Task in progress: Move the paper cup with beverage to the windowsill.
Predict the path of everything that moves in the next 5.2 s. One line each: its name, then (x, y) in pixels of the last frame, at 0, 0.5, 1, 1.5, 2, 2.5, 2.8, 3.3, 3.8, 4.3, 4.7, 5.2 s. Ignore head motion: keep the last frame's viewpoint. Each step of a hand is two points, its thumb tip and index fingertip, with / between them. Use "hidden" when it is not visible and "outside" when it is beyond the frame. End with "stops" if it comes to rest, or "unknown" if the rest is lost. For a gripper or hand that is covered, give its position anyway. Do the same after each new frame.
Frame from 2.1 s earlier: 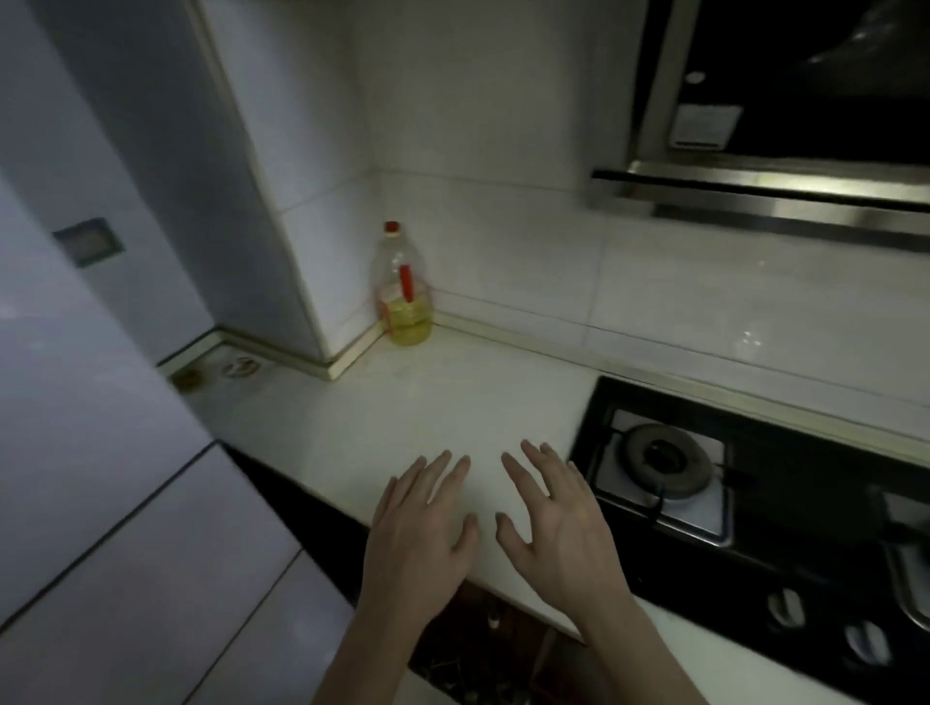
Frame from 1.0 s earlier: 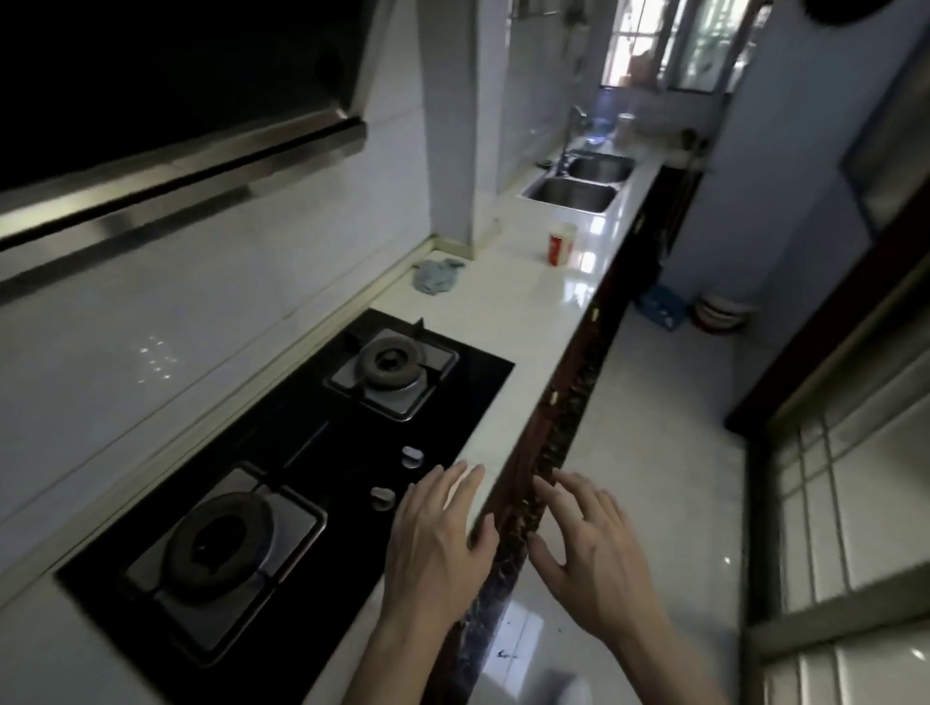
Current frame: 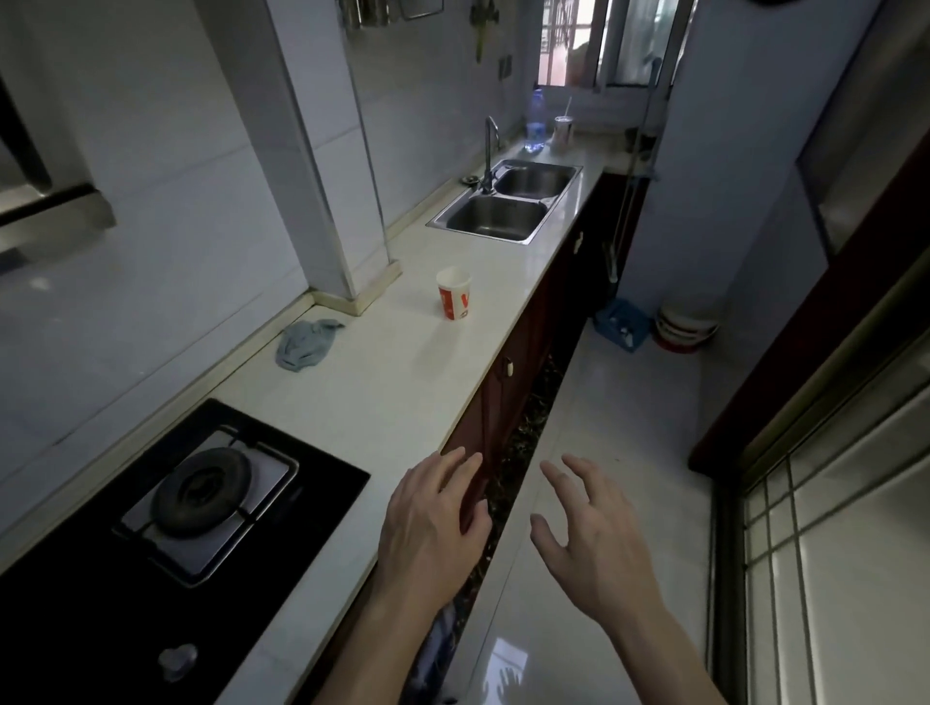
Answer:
white paper cup with red print: (455, 294) (455, 294) (455, 294) (455, 294) (455, 294) (453, 294) (452, 296) (448, 257) (484, 185) (544, 161) (606, 144) (651, 123)
left hand: (479, 504)/(473, 458) (503, 353)/(492, 327) (471, 284)/(459, 265) (446, 266)/(430, 257) (446, 310)/(425, 303) (470, 300)/(439, 296) (472, 291)/(441, 283) (469, 256)/(438, 247) (504, 190)/(477, 169) (558, 169)/(534, 151) (617, 154)/(603, 130) (661, 133)/(647, 116)
right hand: (538, 519)/(549, 472) (533, 367)/(539, 340) (507, 291)/(506, 265) (495, 251)/(483, 235) (486, 270)/(469, 258) (474, 306)/(456, 299) (466, 306)/(450, 302) (462, 269)/(449, 264) (492, 211)/(487, 202) (541, 186)/(544, 172) (600, 167)/(606, 154) (647, 137)/(652, 130)

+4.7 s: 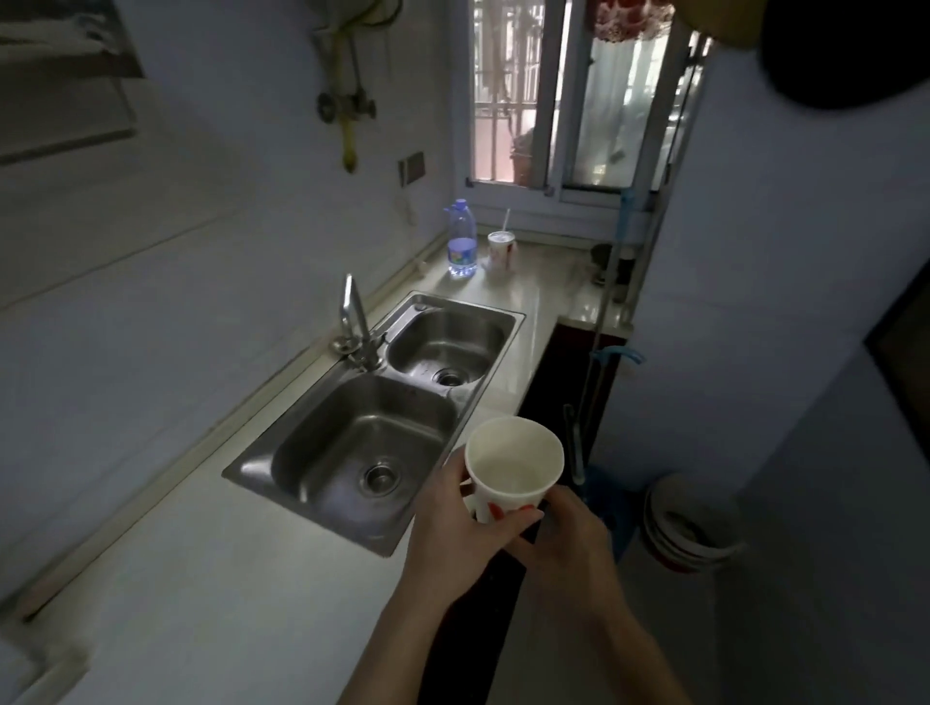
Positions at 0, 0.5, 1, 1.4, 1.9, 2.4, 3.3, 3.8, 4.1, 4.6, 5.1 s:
white paper cup with red print: (511, 470) (629, 359) (618, 310) (560, 266) (540, 249) (533, 253) (532, 267) stops
left hand: (536, 520)/(496, 449) (648, 397)/(614, 347) (632, 339)/(606, 304) (574, 280)/(548, 260) (550, 265)/(533, 242) (543, 264)/(528, 247) (542, 272)/(527, 256) (517, 252)/(512, 236) (517, 226)/(510, 205) (522, 225)/(511, 206) (510, 244)/(490, 224)
right hand: (494, 537)/(513, 486) (618, 403)/(628, 373) (610, 347)/(620, 324) (553, 296)/(558, 285) (535, 276)/(541, 263) (527, 276)/(537, 266) (533, 285)/(544, 277) (534, 255)/(545, 241) (536, 253)/(541, 231) (538, 247)/(541, 224) (520, 261)/(518, 239)

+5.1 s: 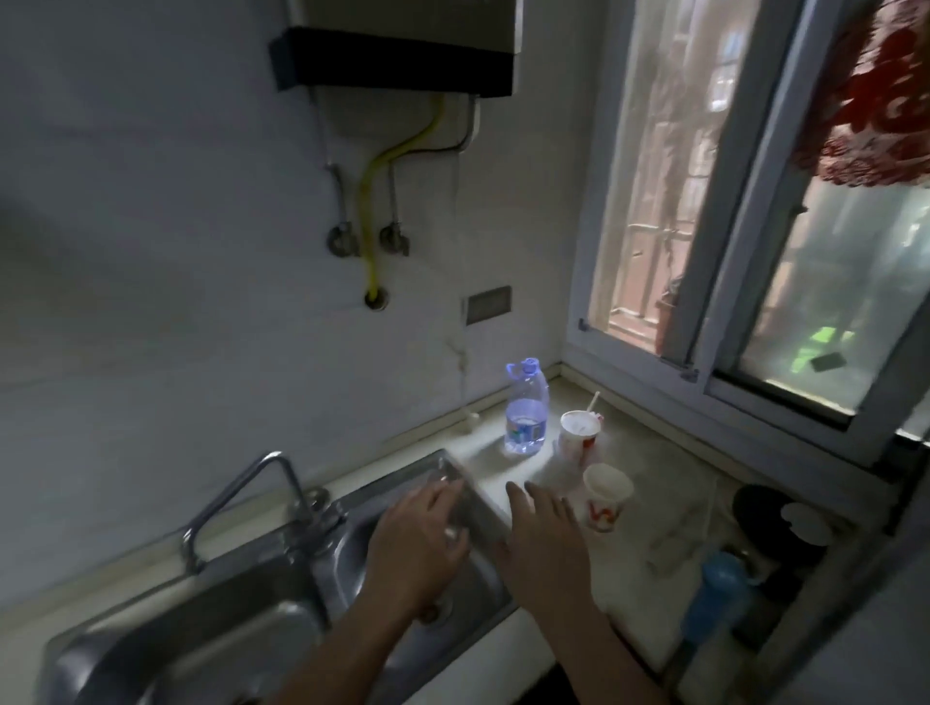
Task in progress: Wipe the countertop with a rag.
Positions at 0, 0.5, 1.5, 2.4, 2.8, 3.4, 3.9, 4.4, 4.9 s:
left hand: (470, 522)/(458, 468) outside/(84, 669) unknown
right hand: (490, 551)/(510, 503) outside/(169, 635) unknown

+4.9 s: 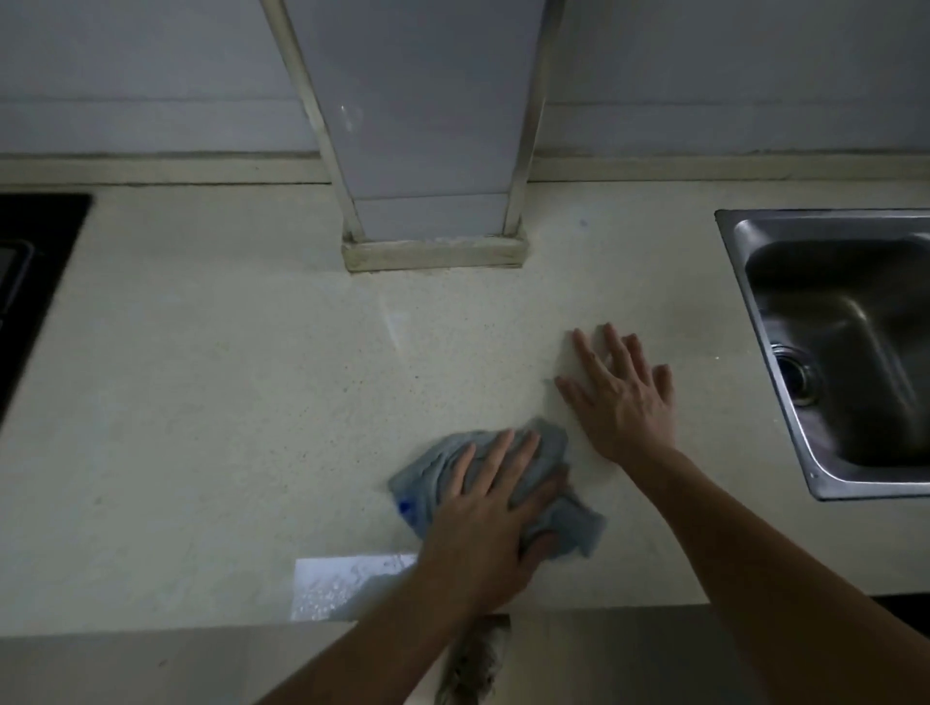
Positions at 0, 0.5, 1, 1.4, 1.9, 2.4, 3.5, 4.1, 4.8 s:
blue-gray rag: (491, 487) (487, 419) (331, 408) (171, 496) (214, 508) (363, 396) (467, 466) (321, 372) (278, 235)
left hand: (553, 538)/(557, 466) (551, 447)/(535, 380) (378, 429)/(365, 368) (214, 512)/(195, 450) (272, 525)/(251, 454) (422, 433)/(412, 356) (521, 508)/(517, 438) (376, 375)/(356, 318) (326, 249)/(320, 198)
right hand: (565, 380)/(585, 330) (560, 380)/(581, 328) (558, 387)/(575, 333) (421, 379)/(446, 326) (420, 381)/(446, 329) (469, 359)/(481, 323) (569, 458)/(579, 418) (452, 408)/(469, 367) (404, 353)/(436, 318)

